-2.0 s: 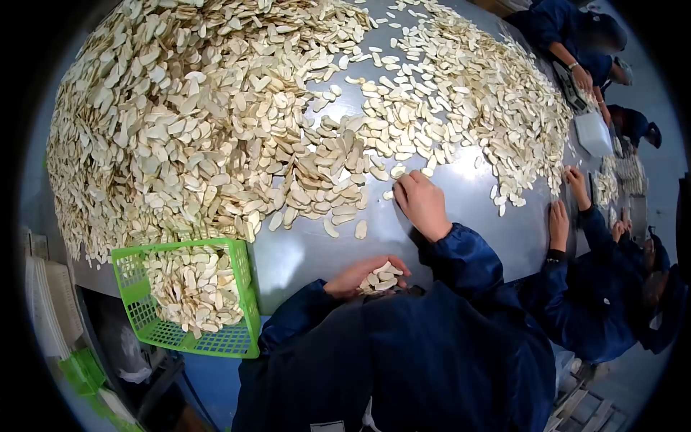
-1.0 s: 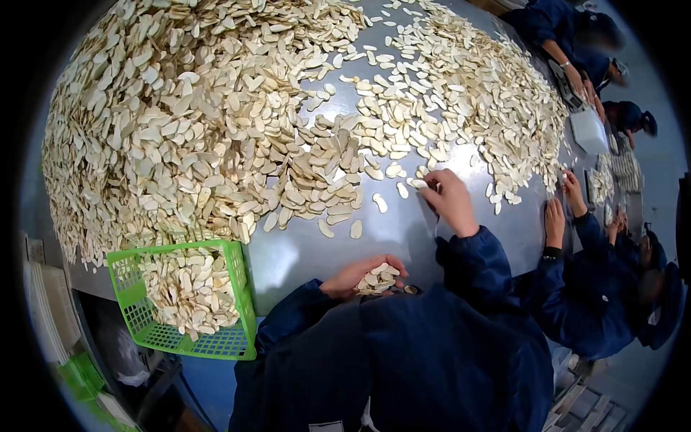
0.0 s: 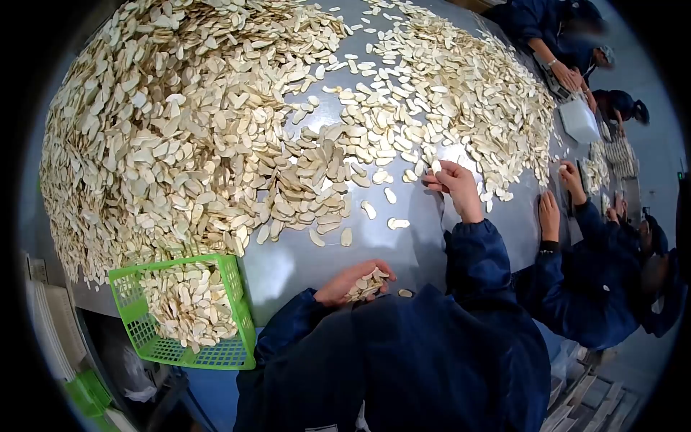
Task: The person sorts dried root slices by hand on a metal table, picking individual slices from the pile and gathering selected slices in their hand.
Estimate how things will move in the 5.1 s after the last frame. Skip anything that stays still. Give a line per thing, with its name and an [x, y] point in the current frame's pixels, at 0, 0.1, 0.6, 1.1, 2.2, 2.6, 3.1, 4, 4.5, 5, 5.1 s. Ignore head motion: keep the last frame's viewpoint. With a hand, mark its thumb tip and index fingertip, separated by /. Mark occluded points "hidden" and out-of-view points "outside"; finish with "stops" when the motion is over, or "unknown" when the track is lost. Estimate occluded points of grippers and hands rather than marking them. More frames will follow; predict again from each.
right hand: [437, 172]/[431, 167] [435, 180]/[429, 176] [437, 158]/[442, 155] [371, 152]/[368, 141] [396, 133]/[392, 126] [302, 166]/[290, 144] [370, 159]/[365, 156] [407, 187]/[410, 165] [417, 188]/[406, 182] [396, 195]/[399, 177] [397, 194]/[396, 177]

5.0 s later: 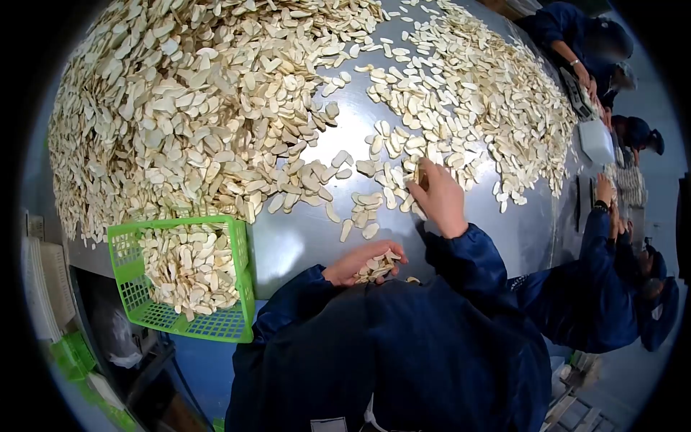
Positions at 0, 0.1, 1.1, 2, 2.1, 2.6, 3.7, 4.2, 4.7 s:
handful of dried root slices: [377, 268] [376, 267] [380, 269] [377, 268] [377, 269] [380, 271] [379, 265] [378, 271] [381, 286]
left hand: [387, 244]/[401, 254] [386, 243]/[400, 253] [385, 250]/[401, 256] [386, 246]/[402, 259] [386, 246]/[402, 258] [388, 254]/[404, 256] [384, 239]/[401, 252] [387, 250]/[400, 261] [394, 297]/[403, 297]
right hand: [419, 180]/[424, 162] [420, 179]/[421, 163] [429, 166]/[432, 159] [414, 169]/[417, 163] [425, 166]/[425, 157] [424, 184]/[435, 188] [396, 211]/[391, 202] [397, 213]/[402, 215] [348, 242]/[342, 233]

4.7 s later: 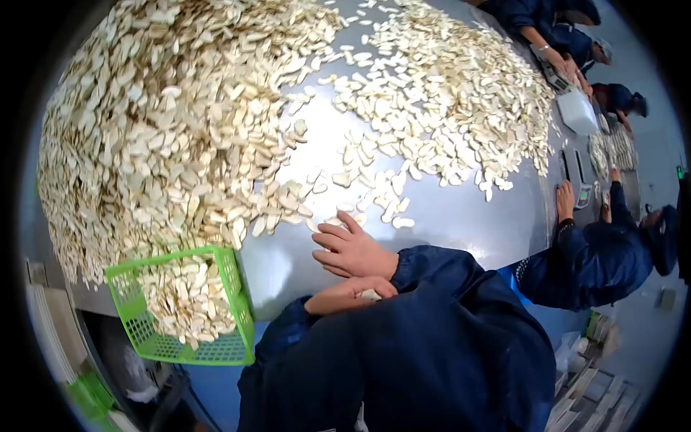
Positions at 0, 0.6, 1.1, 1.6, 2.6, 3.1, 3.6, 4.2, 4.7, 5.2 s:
handful of dried root slices: [368, 295] [361, 284] [368, 272] [370, 272] [377, 271] [373, 272] stops
left hand: [382, 304]/[393, 303] [362, 259]/[378, 268] [372, 244]/[384, 252] [376, 245]/[388, 255] [376, 243]/[393, 251] [376, 244]/[393, 254] stops
right hand: [332, 255]/[325, 247] [490, 134]/[491, 124] [390, 111]/[385, 95] [457, 104]/[458, 94] [407, 188]/[392, 182] [397, 102]/[396, 102] [400, 100]/[400, 94] [343, 104]/[352, 95] [380, 105]/[380, 102] [376, 108]/[379, 108]

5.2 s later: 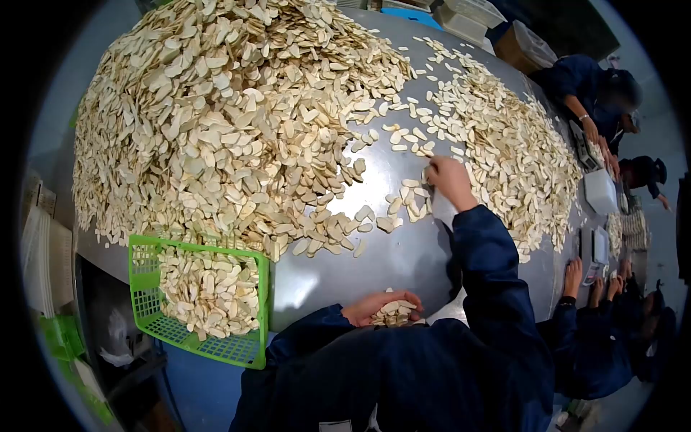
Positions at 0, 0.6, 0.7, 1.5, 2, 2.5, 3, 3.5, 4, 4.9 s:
left hand: [406, 292]/[417, 303] [403, 290]/[416, 300] [403, 289]/[415, 299] [403, 289]/[414, 301] [404, 290]/[416, 303] [402, 290]/[414, 301] [397, 294]/[407, 303] [391, 290]/[408, 296] stops
right hand: [430, 167]/[433, 167] [420, 148]/[424, 144] [416, 147]/[421, 144] [413, 160]/[420, 159] [417, 215]/[413, 209] [426, 263]/[421, 255] [466, 197]/[467, 191] [413, 246]/[414, 241] [373, 201]/[369, 190] [389, 228]/[387, 222]

